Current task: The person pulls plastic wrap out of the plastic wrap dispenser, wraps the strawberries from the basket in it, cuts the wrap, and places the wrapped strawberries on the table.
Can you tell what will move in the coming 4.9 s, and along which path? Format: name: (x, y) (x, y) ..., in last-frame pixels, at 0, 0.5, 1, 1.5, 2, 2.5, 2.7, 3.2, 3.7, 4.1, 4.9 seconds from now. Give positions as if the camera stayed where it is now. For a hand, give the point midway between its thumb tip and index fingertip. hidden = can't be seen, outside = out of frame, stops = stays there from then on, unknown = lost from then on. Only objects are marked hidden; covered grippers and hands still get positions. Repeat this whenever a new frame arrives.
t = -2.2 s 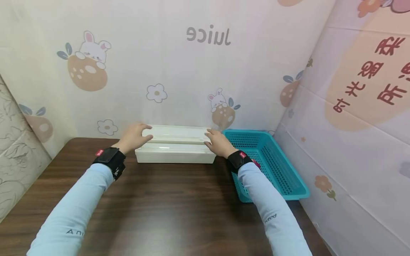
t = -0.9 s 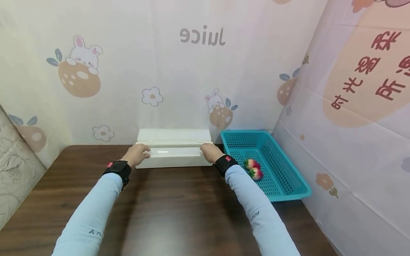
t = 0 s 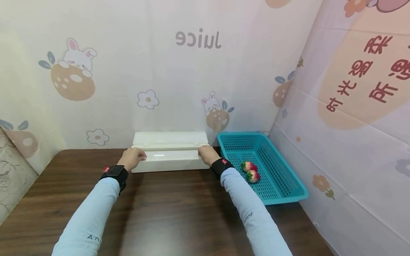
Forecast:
clear plastic wrap sheet: (171, 156) (171, 155) (172, 154) (172, 153) (172, 153) (172, 152) (172, 150) (172, 147) (171, 142) (171, 137) (171, 132)
left hand: (150, 158) (150, 157) (151, 152) (150, 151) (151, 152) (149, 150) (148, 147) (147, 139) (145, 128) (144, 121) (139, 109)
right hand: (206, 156) (206, 155) (206, 150) (206, 150) (205, 151) (207, 148) (207, 145) (210, 139) (212, 130) (215, 123) (216, 114)

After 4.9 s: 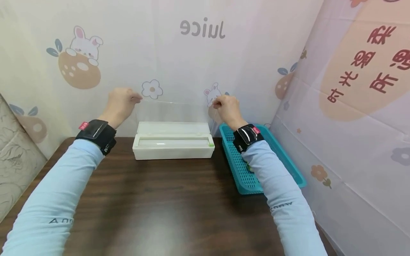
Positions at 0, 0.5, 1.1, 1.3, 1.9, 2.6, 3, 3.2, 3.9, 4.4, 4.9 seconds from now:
clear plastic wrap sheet: (175, 121) (175, 131) (175, 153) (175, 162) (174, 179) stops
left hand: (145, 98) (139, 118) (135, 161) (137, 175) (138, 205) (143, 214) (141, 215) (140, 216) (141, 218) (153, 216) (154, 214)
right hand: (219, 104) (223, 125) (224, 159) (224, 172) (222, 202) (216, 210) (217, 211) (218, 211) (217, 213) (235, 171) (260, 161)

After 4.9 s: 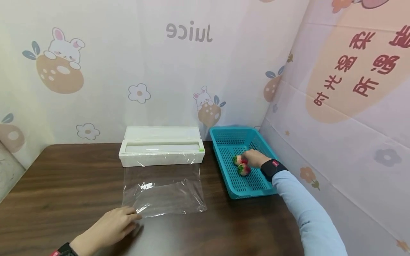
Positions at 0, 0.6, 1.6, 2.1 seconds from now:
red and cream strawberry: (244, 169) (243, 168) (245, 162) (217, 150)
left hand: (143, 224) (140, 222) (144, 221) (152, 210)
right hand: (251, 164) (245, 169) (245, 160) (224, 145)

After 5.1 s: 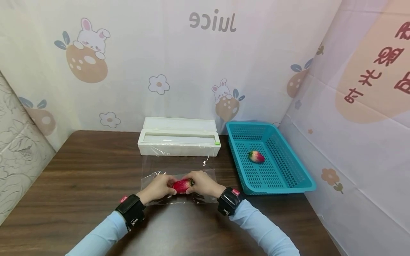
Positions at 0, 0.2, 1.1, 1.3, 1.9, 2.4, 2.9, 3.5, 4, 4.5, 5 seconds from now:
left hand: (183, 189) (183, 189) (181, 191) (177, 202) (177, 202) (177, 198) (180, 193) (180, 191) (180, 192) (179, 190) (186, 191)

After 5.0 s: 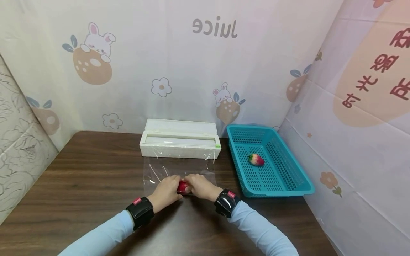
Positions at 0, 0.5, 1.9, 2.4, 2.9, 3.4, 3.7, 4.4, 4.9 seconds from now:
red and cream strawberry: (183, 187) (184, 185) (184, 181) (184, 180) (183, 179) stops
left hand: (187, 192) (187, 188) (187, 187) (187, 181) (186, 178) (183, 177) (168, 186) (156, 178) (155, 178)
right hand: (190, 188) (191, 185) (190, 177) (188, 175) (187, 178) stops

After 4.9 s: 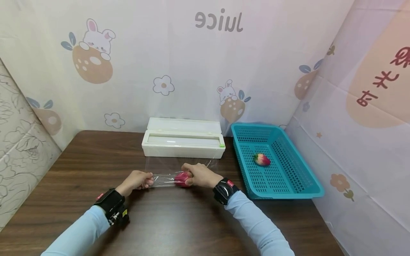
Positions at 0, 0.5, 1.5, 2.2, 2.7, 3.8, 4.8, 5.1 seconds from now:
clear plastic wrap sheet: (181, 168) (181, 169) (180, 169) (181, 166) (181, 164) (183, 164) (182, 161) (182, 160)
red and cream strawberry: (183, 178) (183, 180) (183, 179) (185, 178) (187, 175) (186, 173) (183, 170) (181, 170)
right hand: (189, 178) (187, 177) (189, 179) (190, 176) (192, 171) (217, 173) (191, 173) (191, 171)

